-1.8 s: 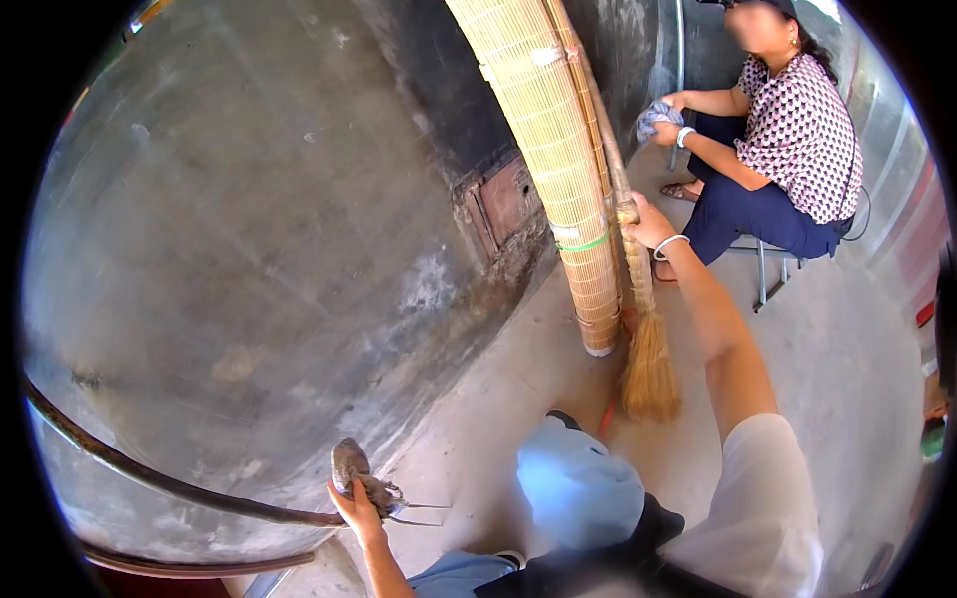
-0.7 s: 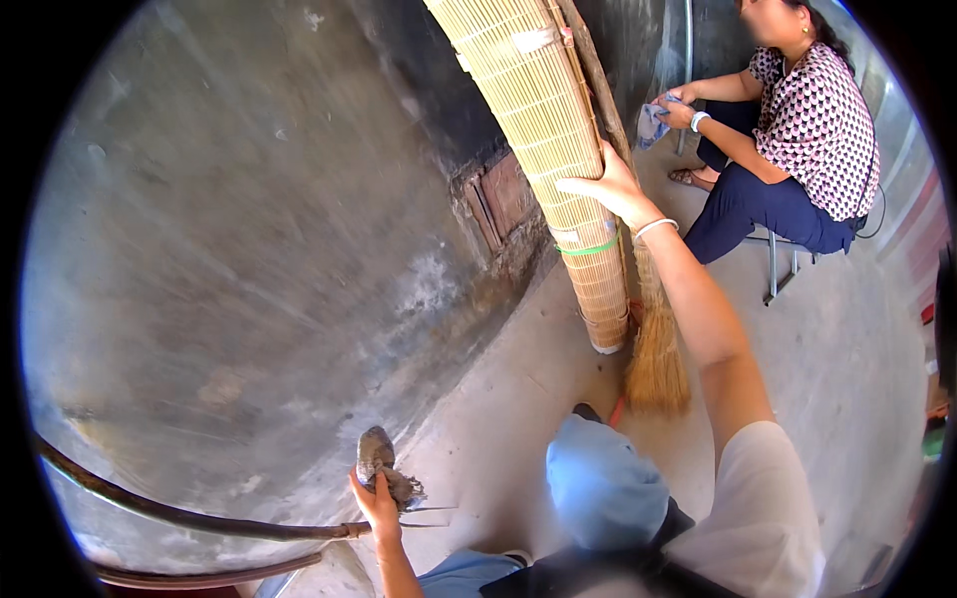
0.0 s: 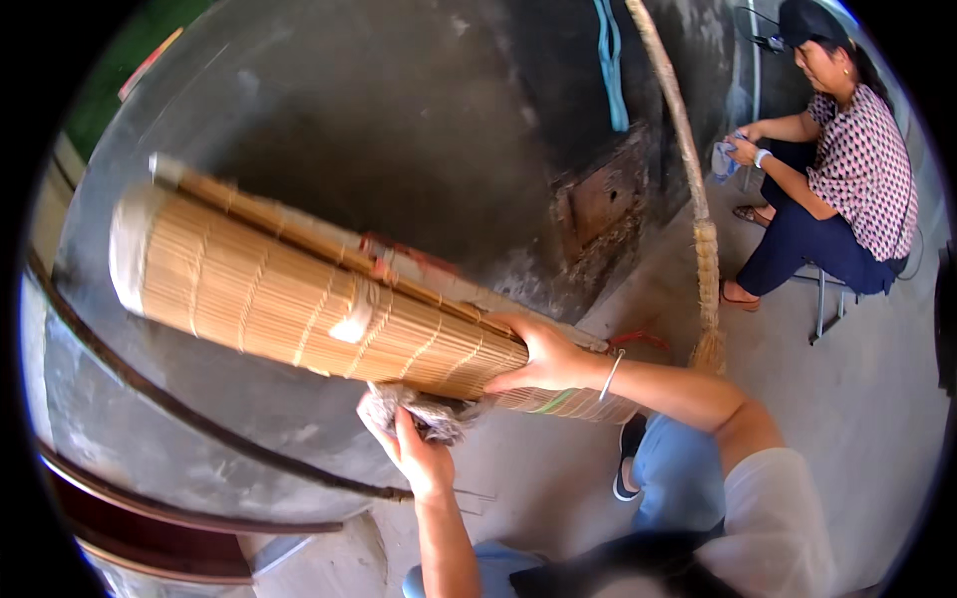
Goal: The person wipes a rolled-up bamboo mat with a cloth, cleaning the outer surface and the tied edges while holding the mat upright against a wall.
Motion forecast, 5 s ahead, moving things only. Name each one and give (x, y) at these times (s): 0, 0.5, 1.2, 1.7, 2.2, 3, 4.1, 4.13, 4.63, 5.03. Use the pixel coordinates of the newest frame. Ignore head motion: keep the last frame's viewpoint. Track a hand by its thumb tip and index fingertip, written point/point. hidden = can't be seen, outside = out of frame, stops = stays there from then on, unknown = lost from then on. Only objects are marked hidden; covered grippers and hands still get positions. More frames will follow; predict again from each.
rolled bamboo mat: (404, 329) (388, 303) (395, 306) (404, 300) (417, 289) (468, 252) (462, 261) (465, 261) (499, 256) (493, 290)
gray cleaning cloth: (414, 413) (384, 384) (399, 412) (383, 440) (416, 433) (423, 434) (464, 394) (458, 389) (414, 287) (521, 454)
left hand: (393, 402)/(374, 374) (389, 383)/(358, 366) (403, 410)/(366, 399) (390, 450)/(357, 438) (448, 423)/(395, 415) (430, 432)/(395, 424) (473, 423)/(476, 397) (453, 416)/(452, 390) (456, 345)/(468, 289) (537, 471)/(545, 450)
right hand: (492, 386)/(483, 311) (452, 385)/(457, 309) (466, 412)/(470, 326) (494, 300)/(521, 251) (534, 255)/(555, 249) (480, 370)/(506, 304) (503, 389)/(506, 317) (507, 379)/(508, 317) (541, 315)/(530, 313) (544, 294)/(529, 302)

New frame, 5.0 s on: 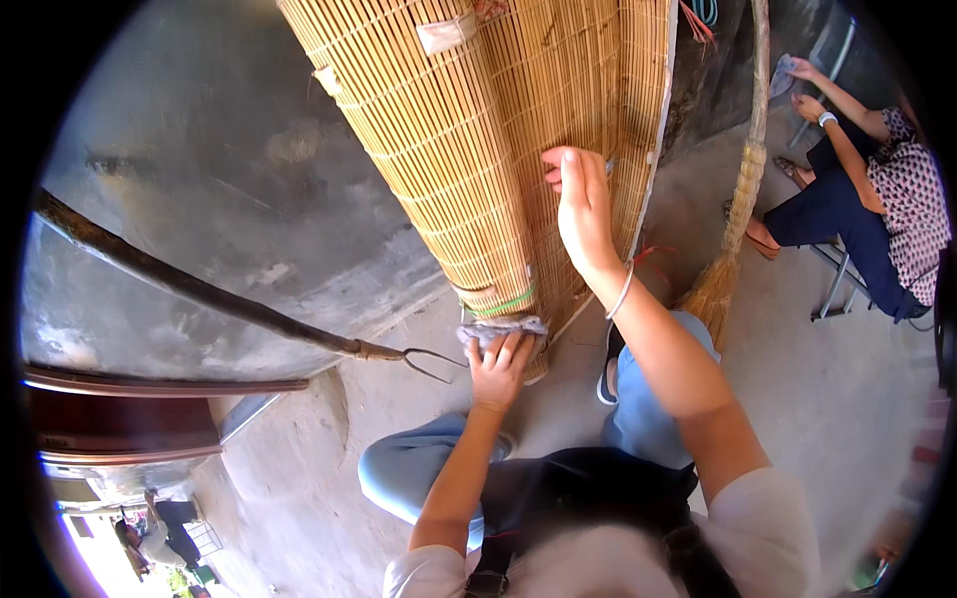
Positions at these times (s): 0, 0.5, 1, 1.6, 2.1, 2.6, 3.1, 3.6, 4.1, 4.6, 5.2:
rolled bamboo mat: (508, 135) (510, 171) (507, 138) (500, 104) (504, 96) (489, 109) (488, 110) (501, 107) (505, 109) (509, 107) (510, 128)
gray cleaning cloth: (501, 330) (403, 248) (512, 355) (476, 276) (543, 233) outside (574, 217) outside (619, 139) (613, 99) (601, 103)
left hand: (514, 353)/(528, 331) (425, 278)/(407, 232) (521, 370)/(529, 354) (448, 276)/(430, 250) (482, 268)/(458, 228) (475, 250)/(413, 210) (468, 249)/(415, 208) (475, 249)/(416, 208) (477, 248)/(419, 202) stops
right hand: (570, 150)/(549, 157) (581, 145)/(556, 152) (558, 160)/(540, 169) (496, 255)/(517, 166) (559, 238)/(542, 175) (535, 13)/outside (594, 198)/(591, 176) (596, 2)/outside (635, 114)/(630, 101) (631, 110)/(626, 88) (616, 82)/(613, 66)

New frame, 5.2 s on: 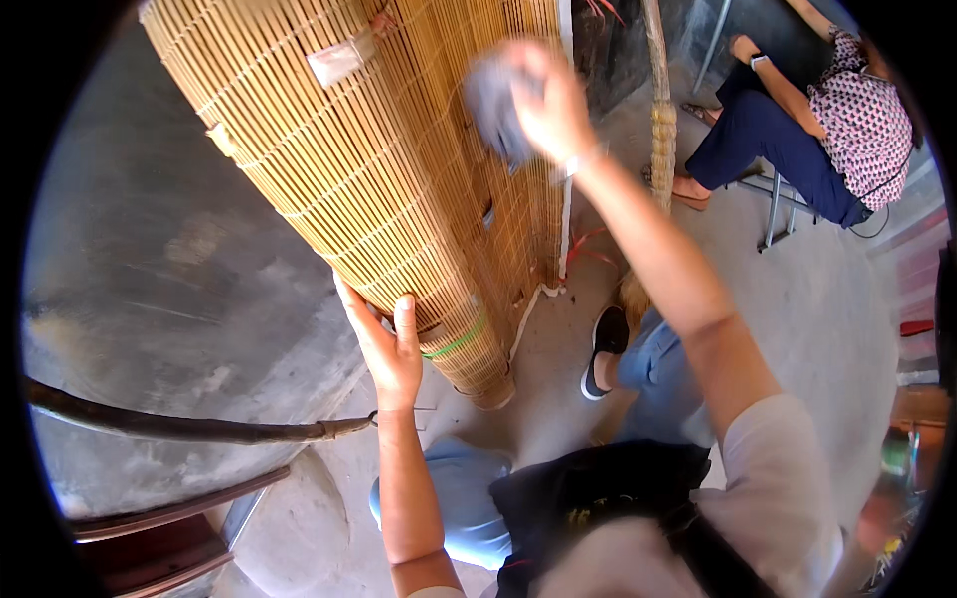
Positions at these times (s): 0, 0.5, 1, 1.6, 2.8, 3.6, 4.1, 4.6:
rolled bamboo mat: (411, 157) (408, 175) (398, 170) (389, 196) (379, 196) (307, 193) (299, 212) (341, 189)
gray cleaning cloth: (498, 105) (470, 220) (486, 217) (501, 322) (530, 321) (397, 251) (455, 263) (469, 239)
left hand: (405, 289)/(338, 259) (403, 296)/(336, 267) (401, 297)/(335, 265) (381, 304)/(325, 272) (390, 303)/(342, 272) (390, 370)/(335, 360) (370, 364)/(320, 358) (434, 318)/(349, 320)
right hand: (509, 79)/(502, 64) (477, 234)/(465, 215) (486, 219)/(483, 187) (496, 337)/(491, 318) (537, 301)/(543, 302) (375, 287)/(366, 231) (438, 277)/(430, 249) (429, 293)/(435, 224)

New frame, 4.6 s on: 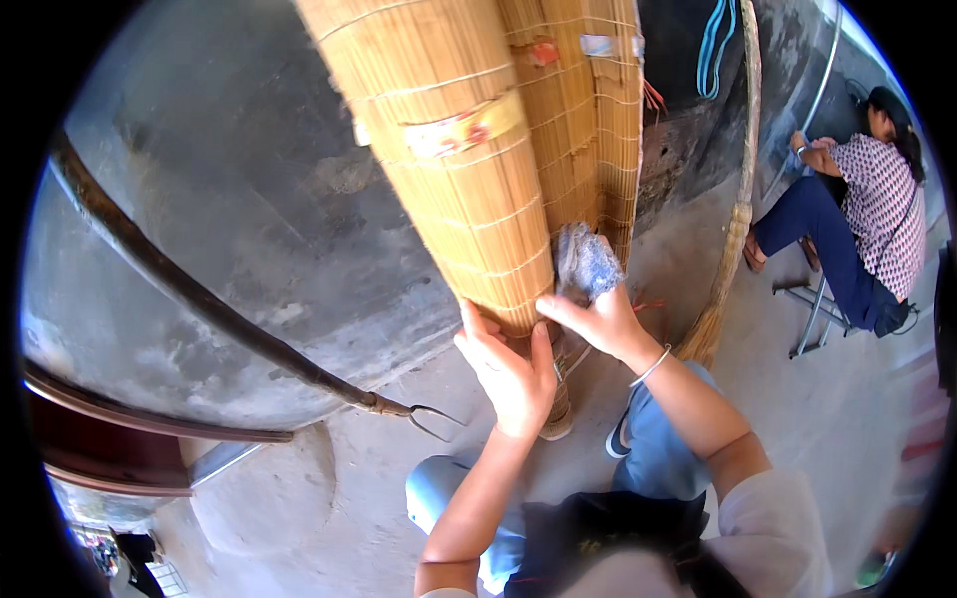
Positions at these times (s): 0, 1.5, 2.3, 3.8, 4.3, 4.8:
rolled bamboo mat: (493, 187) (536, 144) (516, 214) (514, 165) (509, 157) (508, 158)
gray cleaning cloth: (585, 265) (556, 313) (532, 280) (572, 100) outside (590, 251)
left hand: (531, 323)/(462, 298) (535, 336)/(465, 283) (460, 306)/(457, 274) (496, 311)/(462, 283) stops
right hand: (541, 298)/(558, 245) (564, 324)/(550, 316) (516, 317)/(516, 291) (545, 53)/(527, 42) unknown

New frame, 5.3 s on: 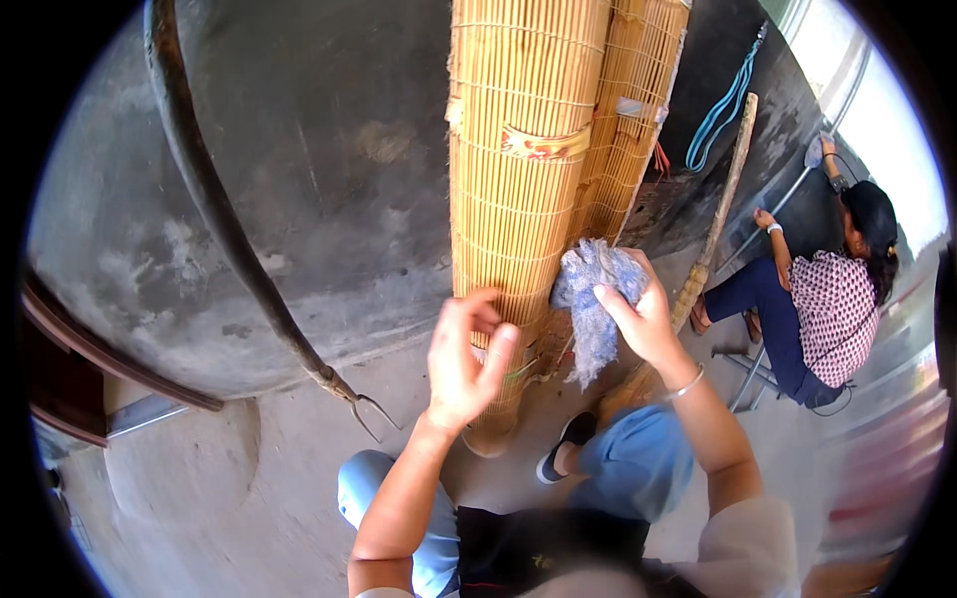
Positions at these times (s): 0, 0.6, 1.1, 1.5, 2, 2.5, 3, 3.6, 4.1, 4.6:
rolled bamboo mat: (538, 179) (538, 179) (529, 181) (533, 201) (574, 203) (566, 167) (568, 179) (544, 170) (559, 270) (557, 248)
gray cleaning cloth: (595, 299) (502, 329) (487, 339) (466, 336) (535, 353) (528, 353) (586, 103) (582, 253) (605, 205) (493, 412)
left hand: (510, 332)/(487, 288) (439, 304)/(459, 278) (427, 332)/(430, 285) (454, 321)/(450, 296) (534, 344)/(524, 314) (525, 336)/(517, 309) (596, 29)/(577, 3) (563, 277)/(604, 258) (565, 236)/(615, 218) (521, 430)/(533, 419)
right hand: (594, 287)/(600, 257) (558, 271)/(575, 238) (543, 244)/(562, 189) (561, 237)/(560, 205) (592, 253)/(612, 210) (582, 248)/(582, 214) (582, 253)/(558, 229) (576, 244)/(553, 231) (581, 239)/(557, 223) (585, 243)/(554, 225)

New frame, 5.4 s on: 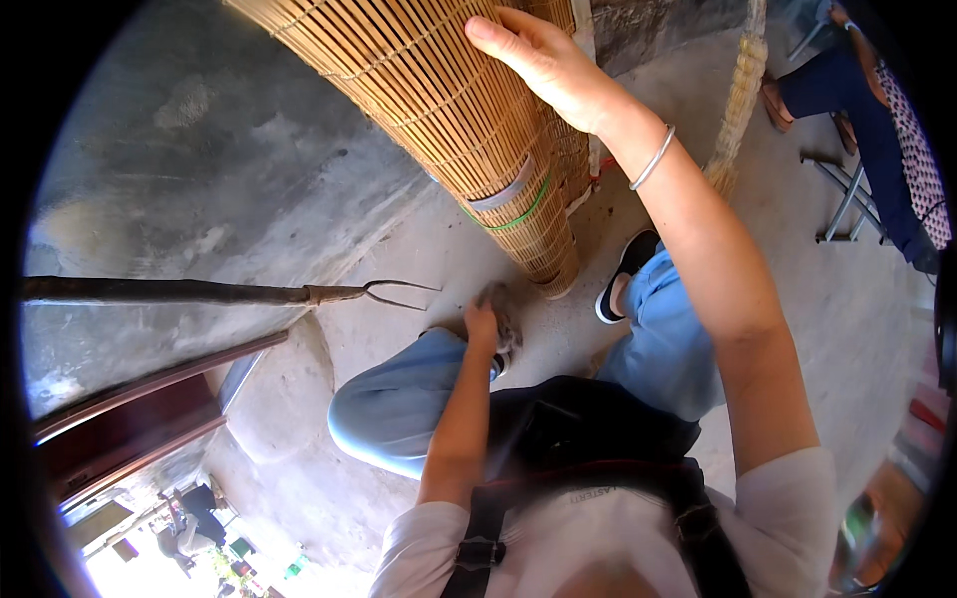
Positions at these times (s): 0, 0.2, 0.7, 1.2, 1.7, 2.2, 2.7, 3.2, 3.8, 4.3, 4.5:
rolled bamboo mat: (464, 97) (467, 102) (466, 93) (430, 64) (425, 36) (429, 33) outside stops
gray cleaning cloth: (501, 317) (487, 267) (484, 258) (478, 243) (472, 226) (514, 262) (467, 244) (457, 228) (425, 88) (385, 39) (452, 164)
left hand: (490, 294)/(492, 289) (448, 252)/(457, 241) (412, 115)/(441, 94) (376, 109)/(388, 100) (534, 219)/(537, 197) (528, 265)/(524, 260) (438, 217)/(444, 221) (394, 237)/(406, 212) (469, 293)/(465, 274) (461, 288)/(451, 276) (456, 285)/(447, 274)
right hand: (467, 33)/(454, 25) (506, 49)/(481, 74) (522, 58)/(494, 92) (477, 13)/(457, 33) (416, 51)/outside (426, 90)/outside (485, 99)/(496, 102) (490, 227)/(465, 203) (493, 82)/outside (415, 63)/(370, 59) (476, 182)/(464, 173)

